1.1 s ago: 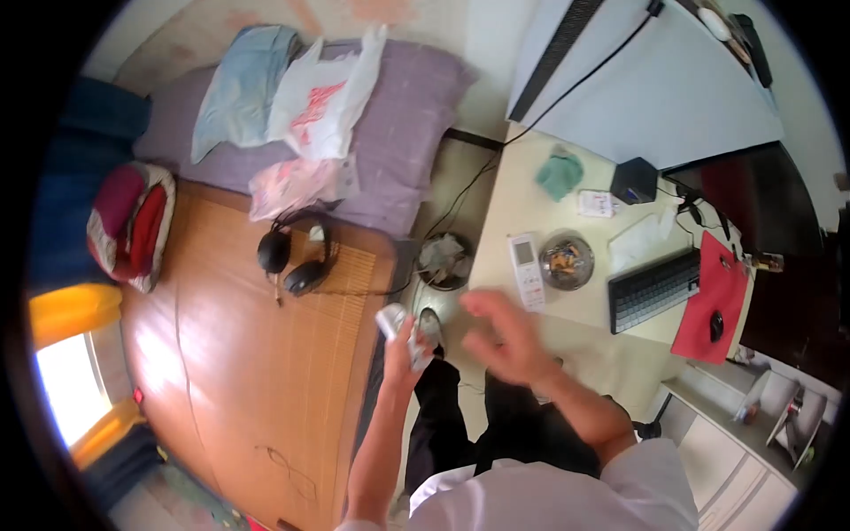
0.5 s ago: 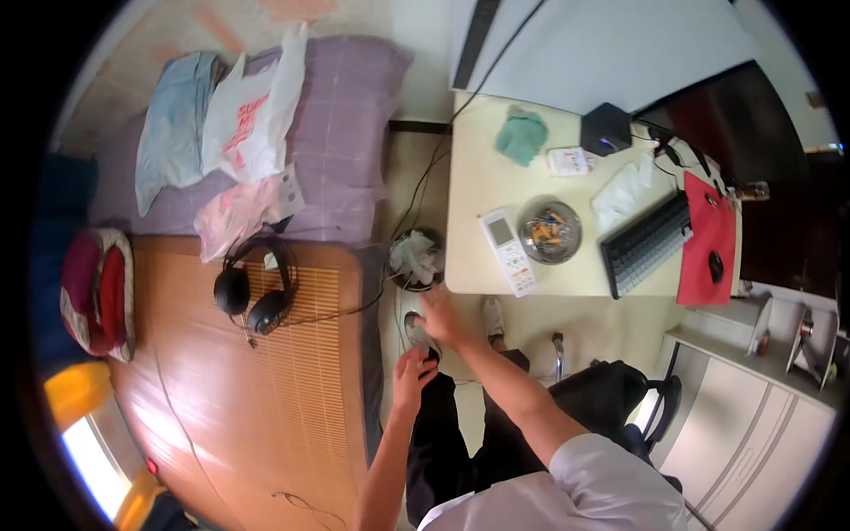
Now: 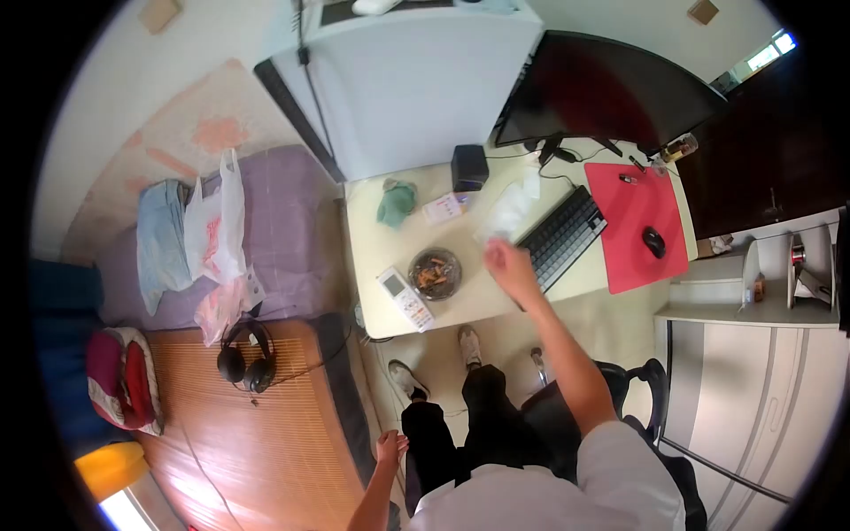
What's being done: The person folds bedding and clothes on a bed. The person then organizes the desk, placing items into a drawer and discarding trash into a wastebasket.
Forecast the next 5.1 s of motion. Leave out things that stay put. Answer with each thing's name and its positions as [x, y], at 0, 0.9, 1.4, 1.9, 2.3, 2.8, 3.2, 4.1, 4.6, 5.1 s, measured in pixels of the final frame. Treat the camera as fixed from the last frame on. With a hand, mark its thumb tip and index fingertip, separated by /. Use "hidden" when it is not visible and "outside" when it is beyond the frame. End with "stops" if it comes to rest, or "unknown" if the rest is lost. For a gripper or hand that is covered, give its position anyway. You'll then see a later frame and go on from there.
white tissue sheet: [505, 216] [477, 318] hidden hidden hidden hidden hidden hidden hidden hidden
left hand: [396, 430]/[399, 431] [434, 396]/[446, 390] [390, 403]/[402, 399] [355, 368]/[366, 366] [385, 483]/[389, 480] [494, 521]/[495, 517] [514, 527]/[514, 522] outside outside outside
right hand: [481, 264]/[485, 253] [480, 322]/[474, 314] [454, 455]/[444, 440] [509, 444]/[510, 433] [497, 380]/[502, 381] [393, 427]/[397, 425] outside/[391, 530] outside outside outside

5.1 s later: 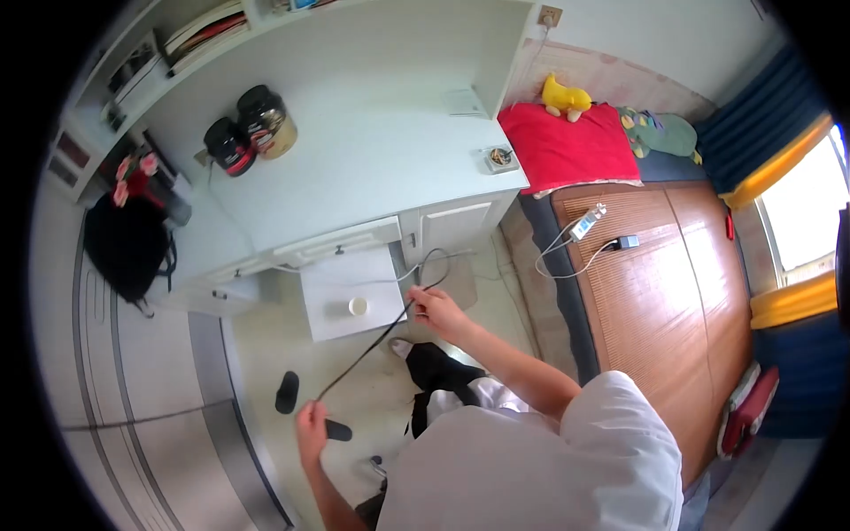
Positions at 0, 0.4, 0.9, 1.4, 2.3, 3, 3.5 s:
thin black cable: [394, 323] [289, 210] [282, 173] [282, 173] [282, 173] hidden hidden
white paper cup: [359, 307] [359, 307] [359, 307] [359, 307] [323, 422] outside outside
left hand: [319, 402]/[321, 411] [212, 229]/[212, 224] [270, 335]/[262, 324] [341, 461]/[338, 460] [367, 453]/[358, 460] outside [557, 521]/[570, 516]
right hand: [415, 285]/[411, 294] [323, 172]/[322, 177] [383, 321]/[385, 328] [400, 344]/[405, 319] [328, 423]/[310, 423] [528, 525]/outside [507, 517]/[493, 518]

